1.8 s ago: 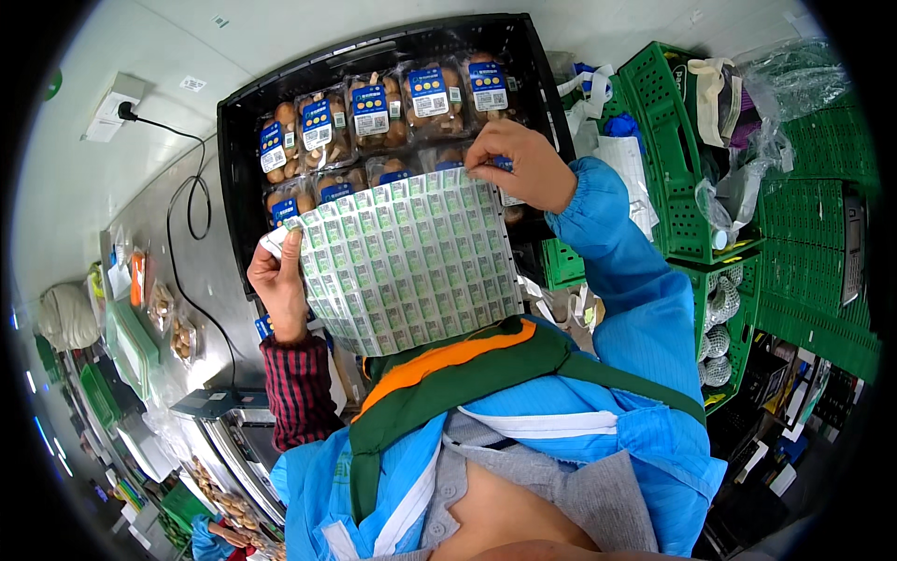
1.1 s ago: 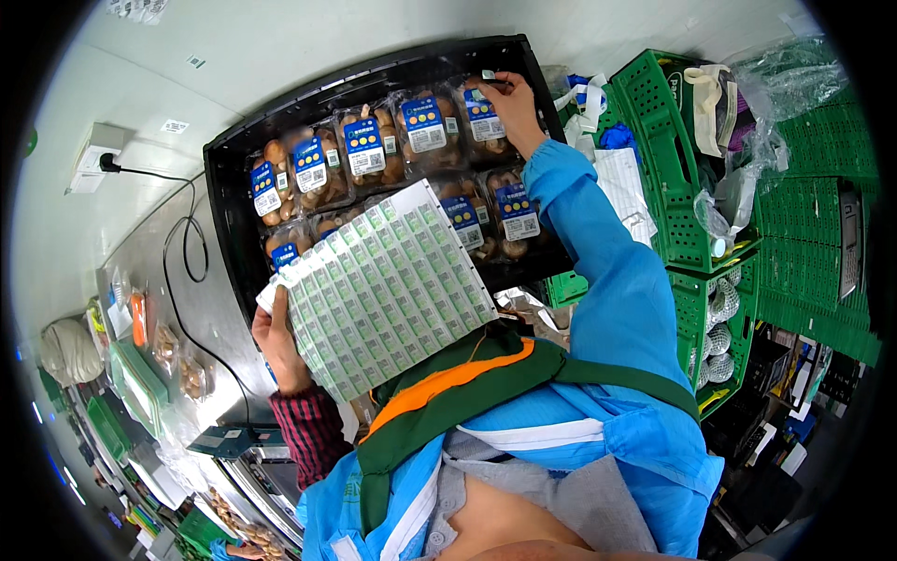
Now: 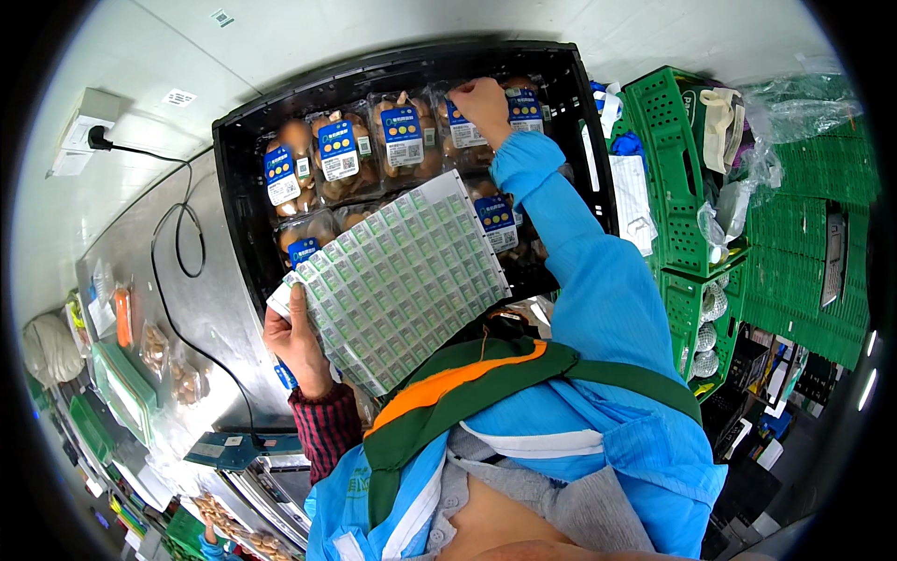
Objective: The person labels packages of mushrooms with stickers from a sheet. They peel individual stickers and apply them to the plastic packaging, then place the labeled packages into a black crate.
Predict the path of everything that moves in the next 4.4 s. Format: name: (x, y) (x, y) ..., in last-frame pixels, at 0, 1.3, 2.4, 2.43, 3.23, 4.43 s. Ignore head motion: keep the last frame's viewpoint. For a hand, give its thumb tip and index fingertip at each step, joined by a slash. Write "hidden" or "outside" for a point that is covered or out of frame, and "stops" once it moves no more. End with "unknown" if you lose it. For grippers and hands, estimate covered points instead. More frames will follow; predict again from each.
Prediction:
sheet of green and white stickers: (395, 283) (369, 282) (348, 303) (345, 300) (317, 314) (327, 326)
small green QR sticker: hidden (413, 133) (389, 111) stops
small green QR sticker: hidden hidden (356, 229) (354, 210) (327, 129) (327, 129)
small green QR sticker: hidden hidden hidden hidden (305, 235) (271, 156)
left hand: (295, 292)/(297, 283) (269, 284)/(274, 277) (257, 299)/(262, 291) (253, 302)/(257, 294) (236, 318)/(242, 313) (243, 321)/(250, 317)
right hand: (450, 97)/(456, 96) (415, 152)/(414, 146) (359, 214)/(355, 206) (356, 199)/(353, 192) (305, 224)/(292, 215) (293, 211)/(286, 202)

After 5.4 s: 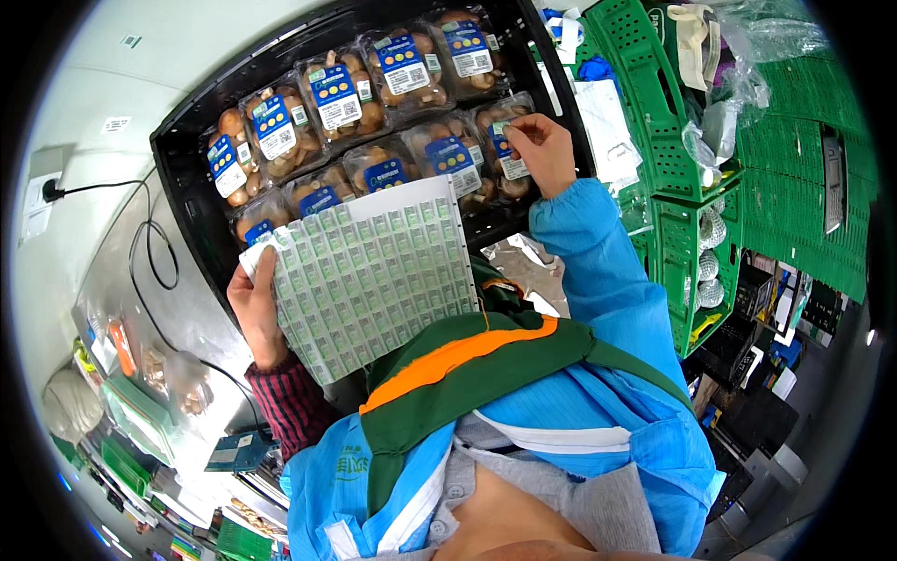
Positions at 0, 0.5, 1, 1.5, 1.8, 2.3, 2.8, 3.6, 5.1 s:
sheet of green and white stickers: (367, 275) (375, 277) (384, 278) (350, 282) (366, 275) (364, 266) (191, 279) (205, 258) (163, 292)
small green QR sticker: hidden hidden (378, 201) (443, 147) (439, 144) hidden hidden (430, 150) (430, 150)
small green QR sticker: hidden hidden hidden hidden hidden (324, 197) (363, 141) hidden (355, 179)
left hand: (269, 252)/(274, 246) (275, 252)/(281, 247) (283, 234)/(290, 229) (242, 258)/(251, 254) (255, 238)/(263, 233) (274, 219)/(281, 216) (152, 362)/(155, 335) (150, 358)/(153, 329) (128, 391)/(128, 379)
right hand: (503, 133)/(504, 130) (502, 126)/(507, 120) (386, 201)/(377, 187) (447, 145)/(446, 141) (439, 143)/(442, 136) (343, 197)/(337, 184) (374, 156)/(380, 140) (330, 188)/(338, 189) (264, 228)/(267, 221)

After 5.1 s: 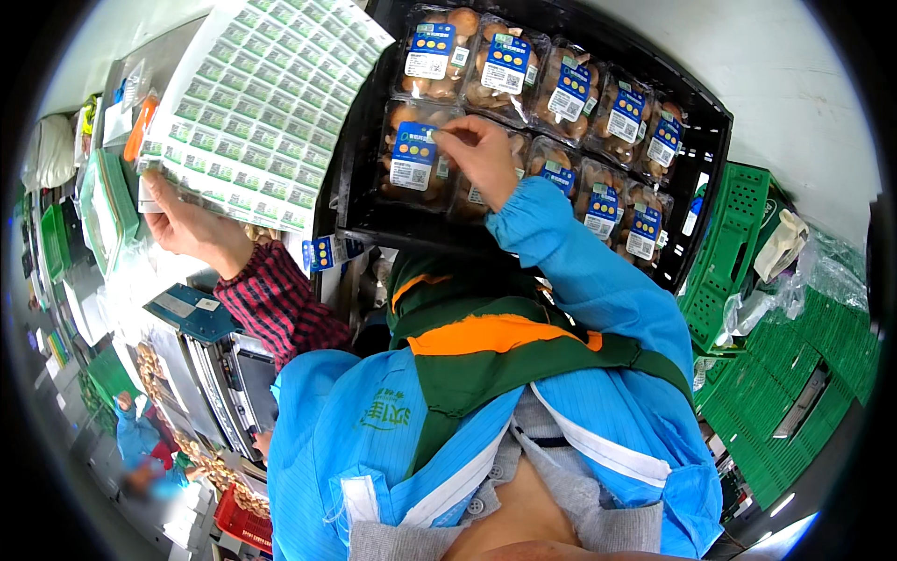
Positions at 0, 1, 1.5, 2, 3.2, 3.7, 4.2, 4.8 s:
sheet of green and white stickers: (259, 105) (381, 69) (755, 235) (707, 224) stops
clear pack of brown mushrooms: hidden hidden hidden (262, 277) (272, 202) (424, 42) stops
clear pack of brown mushrooms: (317, 245) (317, 245) (317, 245) (317, 245) (170, 70) (573, 81) (503, 57) (511, 54)
left hand: (150, 178)/(156, 164) (244, 102)/(263, 73) (455, 99)/(453, 70) (324, 265)/(313, 259) (266, 256)/(274, 227) (414, 82)/(417, 79) stops
right hand: (436, 134)/(439, 131) (602, 89)/(542, 59) (714, 276)/(714, 277) (736, 216)/(743, 210) outside (607, 36)/(584, 36) (532, 10)/(526, 20) (523, 34)/(554, 22)

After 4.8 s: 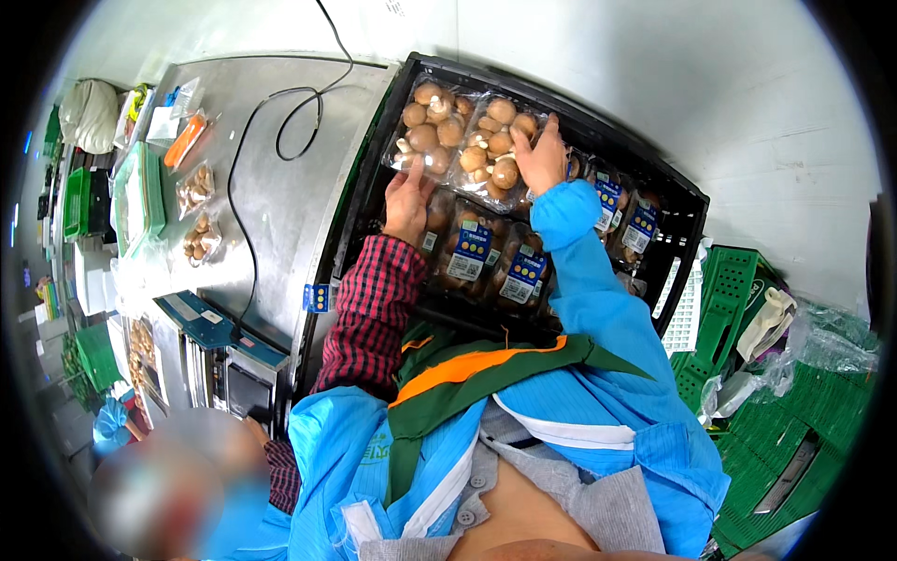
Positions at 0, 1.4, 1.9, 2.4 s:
clear pack of brown mushrooms: (196, 188) (198, 198) (247, 77) (578, 187)
left hand: (418, 158)/(422, 160) (229, 189)/(226, 185) (260, 111)/(266, 101) (500, 207)/(509, 226)
right hand: (513, 128)/(544, 117) (403, 169)/(395, 151) (418, 135)/(421, 100) (599, 198)/(593, 186)

